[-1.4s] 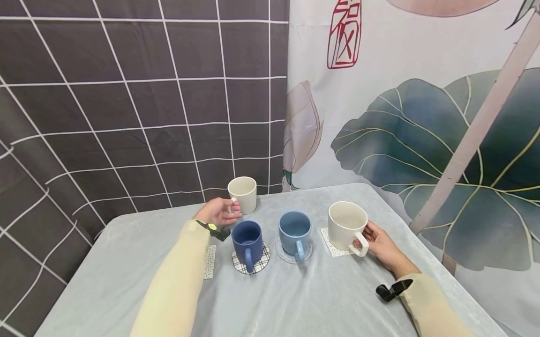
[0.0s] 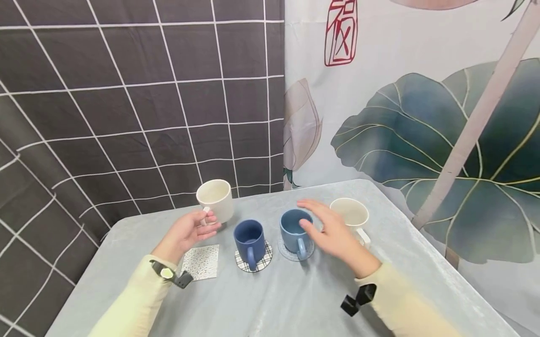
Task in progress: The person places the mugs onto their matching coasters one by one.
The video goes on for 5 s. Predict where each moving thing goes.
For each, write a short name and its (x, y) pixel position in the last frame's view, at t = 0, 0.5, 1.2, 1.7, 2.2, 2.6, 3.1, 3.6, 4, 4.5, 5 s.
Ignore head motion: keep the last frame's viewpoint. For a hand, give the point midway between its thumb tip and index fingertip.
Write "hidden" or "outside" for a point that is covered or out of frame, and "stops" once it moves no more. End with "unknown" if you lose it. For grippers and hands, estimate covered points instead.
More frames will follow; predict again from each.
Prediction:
cream white mug: (215, 200) (198, 216) (186, 239) (186, 245) (189, 248) stops
left hand: (213, 214) (193, 232) (179, 257) (178, 264) (182, 267) (184, 269) (186, 265) (164, 249) (166, 245) (169, 249) (170, 249)
right hand: (304, 213) (256, 236) (208, 285) (211, 291) (211, 291) unknown

